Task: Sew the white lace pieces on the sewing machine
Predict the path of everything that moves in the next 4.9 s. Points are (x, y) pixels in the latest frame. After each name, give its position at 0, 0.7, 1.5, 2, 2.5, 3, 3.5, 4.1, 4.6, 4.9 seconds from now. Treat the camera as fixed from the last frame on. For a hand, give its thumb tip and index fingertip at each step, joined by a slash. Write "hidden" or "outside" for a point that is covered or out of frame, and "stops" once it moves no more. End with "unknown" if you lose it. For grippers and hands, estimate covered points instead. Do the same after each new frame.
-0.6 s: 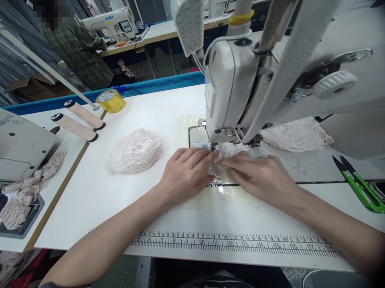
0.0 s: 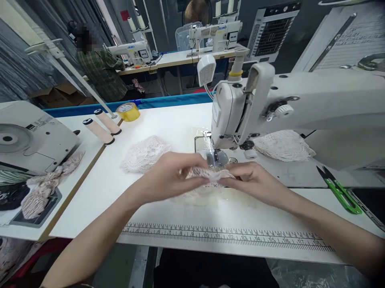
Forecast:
white lace piece: (211, 176) (159, 181) (149, 152) stops
white lace piece: (283, 145) (283, 145) (283, 145) (272, 143) (229, 179) (230, 201) (229, 196) (225, 196) (226, 199) (228, 200)
left hand: (208, 184)/(208, 183) (137, 166)/(140, 167) (131, 145)/(129, 134) (176, 157)/(176, 151) (217, 173)/(211, 175) (218, 176)/(213, 175) (212, 173)/(212, 180) (212, 175)/(223, 171) (214, 178)/(221, 180) (216, 180)/(222, 182)

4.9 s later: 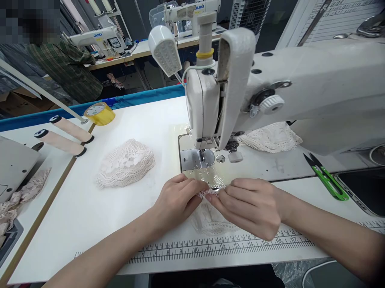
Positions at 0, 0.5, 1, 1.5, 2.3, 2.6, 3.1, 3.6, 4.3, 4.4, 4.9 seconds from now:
white lace piece: (214, 214) (214, 215) (219, 218) (217, 219) (224, 198) (222, 199) (220, 196) (214, 186) (214, 185) stops
left hand: (201, 188)/(208, 190) (197, 187)/(206, 188) (200, 188)/(208, 190) (200, 189)/(211, 189) (209, 191)/(211, 179) (210, 192)/(209, 182) (205, 184)/(212, 172) (207, 183)/(208, 169) (208, 180)/(207, 166) (207, 180)/(206, 166) (206, 176)/(206, 163)
right hand: (214, 199)/(213, 200) (213, 200)/(213, 201) (215, 200)/(213, 200) (214, 199)/(213, 201) (209, 165)/(207, 165) (205, 173)/(201, 161) (218, 171)/(210, 165) (218, 169)/(213, 163) (216, 168)/(214, 164) (216, 167)/(211, 159) (217, 164)/(215, 162)

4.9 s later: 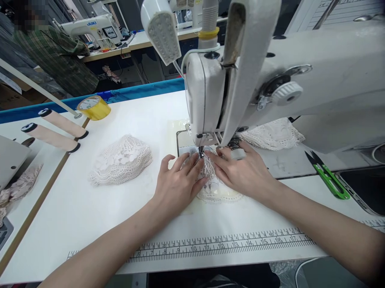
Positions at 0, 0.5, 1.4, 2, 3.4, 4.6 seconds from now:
white lace piece: (214, 182) (208, 169) (207, 161) (208, 165) (205, 154) (199, 152)
left hand: (206, 174)/(205, 160) (206, 195)/(200, 187) (205, 169)/(192, 184) (200, 188)/(209, 177) (198, 159)/(201, 168) (199, 170)/(204, 160)
right hand: (217, 161)/(215, 160) (221, 190)/(222, 190) (217, 165)/(211, 167) (220, 175)/(212, 184) (211, 159)/(208, 163) (213, 160)/(208, 158)

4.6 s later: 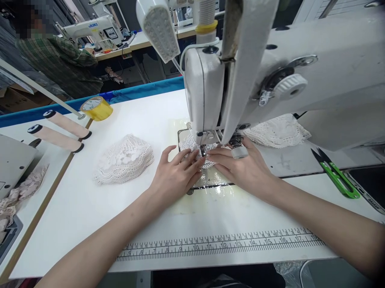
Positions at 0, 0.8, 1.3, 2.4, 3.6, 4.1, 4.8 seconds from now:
white lace piece: (201, 150) (201, 149) (197, 146) (210, 180) (206, 165) stops
left hand: (201, 169)/(206, 159) (201, 171)/(205, 162) (201, 168)/(205, 157) (201, 171)/(207, 159) (210, 198)/(208, 182) (203, 183)/(209, 167) (201, 177)/(207, 164)
right hand: (214, 159)/(210, 157) (214, 163)/(211, 158) (213, 160)/(208, 150) (224, 165)/(212, 166) (219, 169)/(213, 170) (221, 170)/(211, 175) (221, 169)/(210, 173)

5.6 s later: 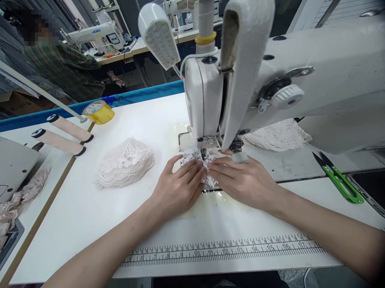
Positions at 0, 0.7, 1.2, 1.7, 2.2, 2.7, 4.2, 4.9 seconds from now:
white lace piece: (207, 164) (203, 159) (198, 152) (192, 146) (183, 149) (207, 208) (220, 215) (225, 229)
left hand: (203, 182)/(209, 171) (206, 184)/(206, 168) (205, 180)/(205, 164) (203, 172)/(202, 155) (206, 181)/(201, 166) (192, 173)/(189, 172) (198, 182)/(202, 188) (215, 205)/(215, 209)
right hand: (219, 171)/(209, 171) (213, 173)/(208, 171) (213, 169)/(207, 165) (212, 168)/(207, 159) (221, 164)/(213, 162) (222, 184)/(215, 198) (218, 184)/(207, 182) (224, 206)/(223, 213)

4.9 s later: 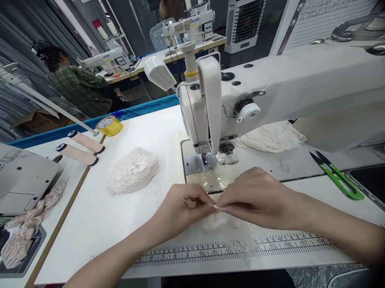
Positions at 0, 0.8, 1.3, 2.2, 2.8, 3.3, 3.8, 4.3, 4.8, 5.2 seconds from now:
white lace piece: (224, 224) (231, 205) (229, 196) (228, 188) (215, 167) (212, 163) (213, 165) (213, 162) stops
left hand: (214, 203)/(215, 207) (212, 189)/(214, 178) (213, 186)/(210, 172) (215, 184)/(209, 168) (207, 182)/(210, 171) (204, 168)/(208, 173) (209, 185)/(212, 177) (208, 180)/(209, 170) (207, 180)/(208, 171) (207, 177)/(206, 168)
right hand: (221, 203)/(222, 210) (219, 169)/(216, 170) (215, 168)/(216, 164) (216, 164)/(215, 157) (218, 182)/(219, 178) (219, 169)/(215, 168) (221, 175)/(213, 179) (220, 170)/(212, 173) (214, 175)/(210, 170) (214, 173)/(211, 167)

